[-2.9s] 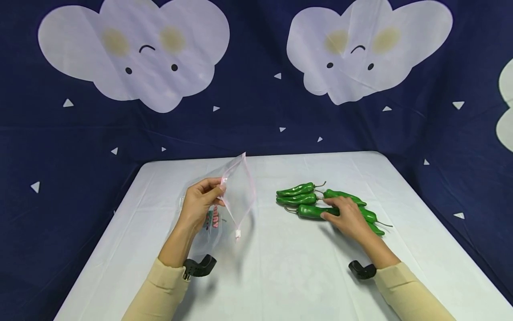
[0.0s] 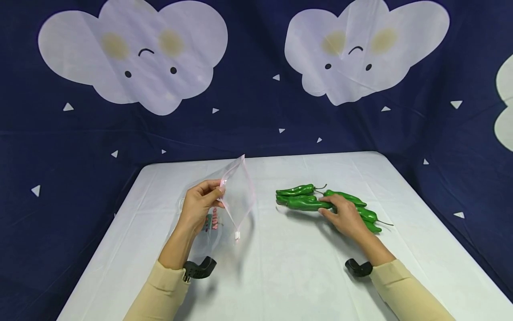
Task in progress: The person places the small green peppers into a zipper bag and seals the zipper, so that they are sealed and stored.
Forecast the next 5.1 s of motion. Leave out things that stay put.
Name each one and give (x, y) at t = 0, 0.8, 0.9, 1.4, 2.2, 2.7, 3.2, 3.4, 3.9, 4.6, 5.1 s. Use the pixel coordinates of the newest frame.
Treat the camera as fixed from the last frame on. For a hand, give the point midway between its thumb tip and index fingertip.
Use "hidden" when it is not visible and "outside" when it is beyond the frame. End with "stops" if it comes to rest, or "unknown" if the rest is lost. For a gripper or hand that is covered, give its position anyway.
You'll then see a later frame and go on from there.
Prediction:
green pepper: (309, 204) (303, 195) (302, 194) (299, 190) (285, 190) (277, 192) (268, 192) (266, 192) (261, 193) (250, 195) (243, 199)
right hand: (320, 205) (317, 196) (316, 195) (312, 193) (297, 191) (287, 192) (278, 191) (275, 191) (269, 191) (259, 192) (250, 195)

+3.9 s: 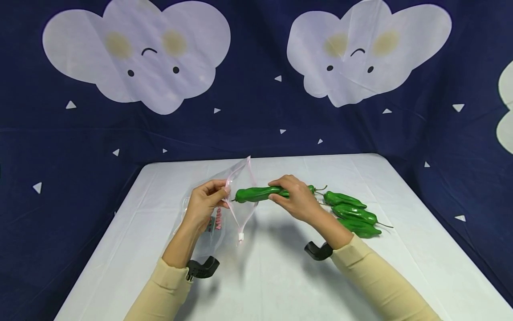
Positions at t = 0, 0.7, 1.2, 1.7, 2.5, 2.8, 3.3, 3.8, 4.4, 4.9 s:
green pepper: (261, 193) (251, 196) (243, 199) (239, 201) (228, 217) (223, 223) (221, 224) stops
right hand: (270, 191) (260, 193) (251, 195) (246, 197) (241, 198) (242, 197) (251, 197) (266, 199) (287, 202) (308, 212)

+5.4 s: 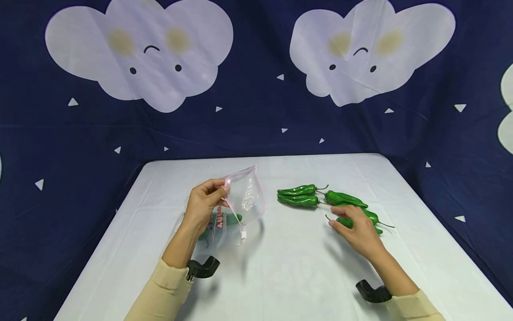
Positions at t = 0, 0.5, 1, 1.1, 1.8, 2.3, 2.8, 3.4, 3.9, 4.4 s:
green pepper: (354, 226) (354, 226) (357, 228) (356, 228) (357, 227) (357, 227) (357, 227) (355, 227) (350, 224) (340, 217)
right hand: (332, 216) (354, 221) (361, 223) (362, 224) (371, 228) (370, 230) (370, 231) (369, 230) (366, 225) (357, 220)

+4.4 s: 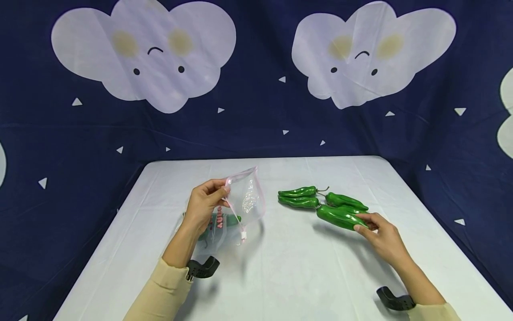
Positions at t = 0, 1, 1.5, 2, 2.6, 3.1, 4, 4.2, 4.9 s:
green pepper: (341, 218) (313, 202) (301, 200) (288, 199) (274, 198) (266, 198) (255, 199) (253, 200) (247, 200)
right hand: (357, 221) (328, 203) (315, 201) (300, 199) (285, 196) (277, 196) (259, 198) (257, 198) (248, 199)

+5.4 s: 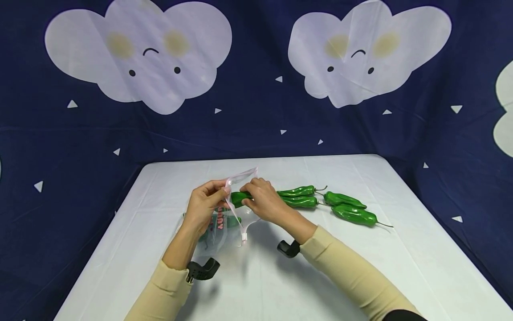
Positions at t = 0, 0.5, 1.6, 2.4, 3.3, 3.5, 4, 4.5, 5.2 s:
green pepper: (239, 200) (236, 202) (217, 216) stops
right hand: (242, 197) (239, 197) (254, 198) (279, 196) (316, 199) (325, 200) (348, 205) (364, 210) (369, 216)

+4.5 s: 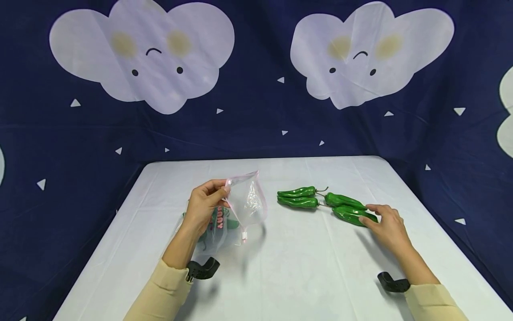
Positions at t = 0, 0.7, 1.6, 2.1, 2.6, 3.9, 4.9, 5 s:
green pepper: (355, 215) (356, 216) (356, 215) (349, 210) (338, 207) (298, 205) (270, 204) (267, 204)
right hand: (366, 212) (370, 217) (371, 221) (364, 215) (353, 211) (313, 206) (284, 202) (281, 202)

